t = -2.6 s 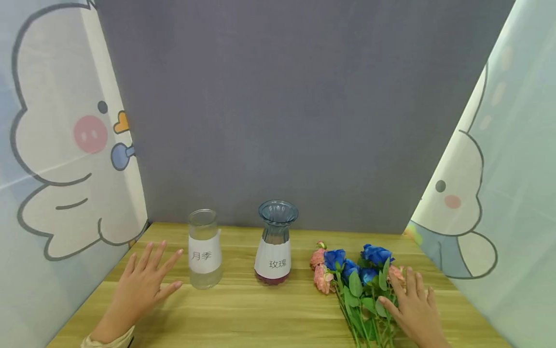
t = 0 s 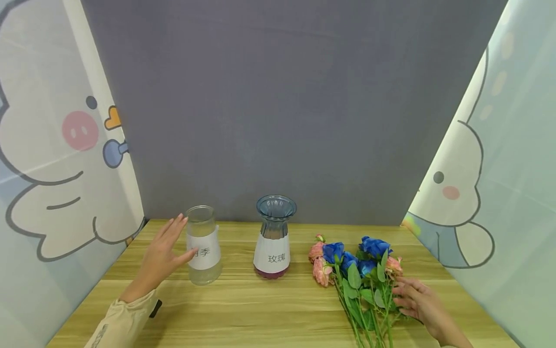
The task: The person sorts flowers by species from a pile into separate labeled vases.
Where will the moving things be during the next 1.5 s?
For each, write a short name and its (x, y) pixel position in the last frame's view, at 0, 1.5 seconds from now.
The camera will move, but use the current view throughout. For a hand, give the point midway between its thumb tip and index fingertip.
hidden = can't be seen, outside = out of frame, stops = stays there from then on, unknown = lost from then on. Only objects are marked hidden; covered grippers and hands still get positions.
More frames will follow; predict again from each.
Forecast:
pink flower stem with two blooms and a bud: (393, 292) (401, 301)
right hand: (399, 286) (405, 327)

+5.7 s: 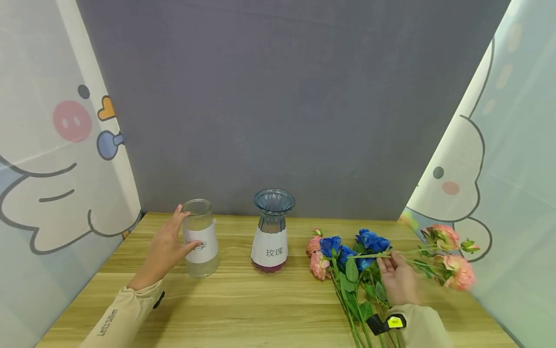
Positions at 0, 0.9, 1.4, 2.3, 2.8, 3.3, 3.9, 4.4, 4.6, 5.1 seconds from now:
pink flower stem with two blooms and a bud: (423, 259) (380, 237) (370, 207) (369, 188) (362, 177) (351, 171) (337, 167) (325, 160) stops
clear cylindrical glass vase with label: (201, 240) (201, 240) (200, 239) (200, 240) (201, 240) (201, 240) (201, 240) (200, 239) (206, 245) (221, 242)
left hand: (188, 233) (188, 233) (188, 233) (188, 233) (187, 234) (187, 234) (188, 234) (188, 234) (196, 238) (210, 235)
right hand: (402, 253) (354, 233) (343, 223) (344, 208) (336, 198) (325, 192) (312, 187) (295, 184) stops

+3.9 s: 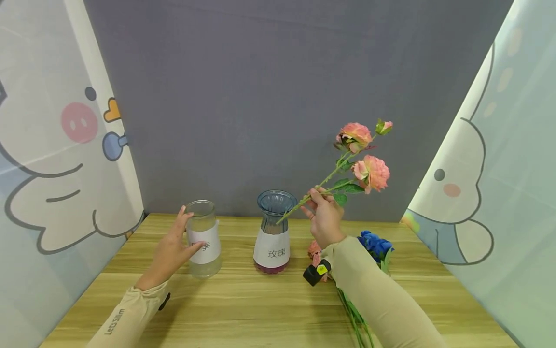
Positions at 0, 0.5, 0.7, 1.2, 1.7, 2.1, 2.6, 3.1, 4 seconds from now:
pink flower stem with two blooms and a bud: (340, 168) (327, 162) (326, 163) (325, 162) (311, 159) (304, 162) (301, 163) (297, 158) (278, 151)
clear cylindrical glass vase with label: (204, 240) (203, 239) (209, 245) (224, 242) (224, 241) (224, 242) (226, 242) stops
left hand: (192, 234) (191, 234) (199, 238) (213, 235) (214, 235) (214, 235) (216, 236) stops
right hand: (315, 188) (298, 185) (299, 186) (297, 184) (283, 183) (274, 185) (271, 185) (268, 178) (250, 178)

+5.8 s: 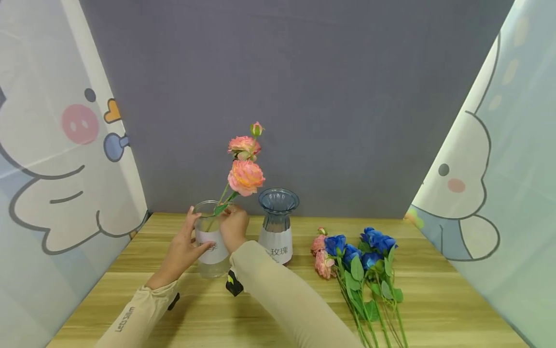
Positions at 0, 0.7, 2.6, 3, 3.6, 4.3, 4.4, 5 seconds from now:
pink flower stem with two blooms and a bud: (237, 182) (235, 181) hidden (214, 202) (209, 200) stops

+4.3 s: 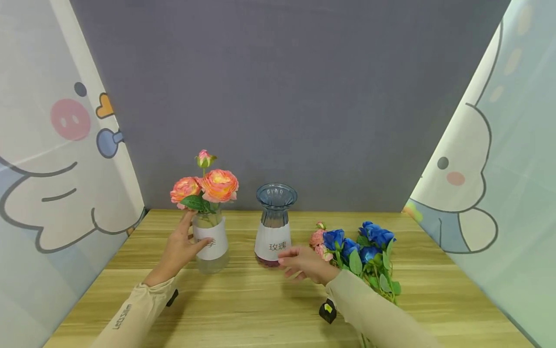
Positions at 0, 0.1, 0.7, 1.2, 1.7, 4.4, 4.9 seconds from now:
left hand: (199, 227) (199, 226) (199, 225) (199, 225) (201, 230) (264, 216) (264, 216)
right hand: (278, 263) (292, 262) (336, 264) (359, 266) (381, 278) unknown

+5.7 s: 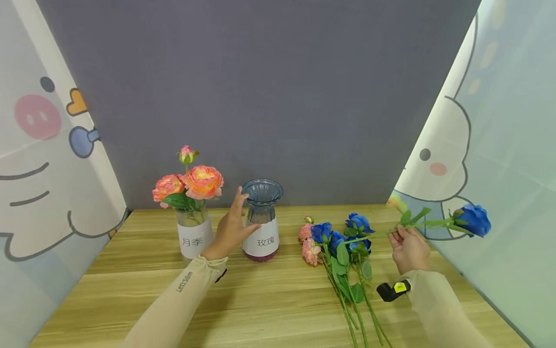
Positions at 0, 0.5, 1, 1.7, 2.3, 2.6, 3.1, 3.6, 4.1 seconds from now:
blue rose with a long stem: (421, 223) (403, 223) (380, 207) (358, 176) (332, 142) (316, 134) (309, 143) (293, 155) (284, 168)
right hand: (408, 229) (394, 225) (369, 207) (349, 173) (324, 144) (310, 140) (300, 148) (284, 163) (276, 179)

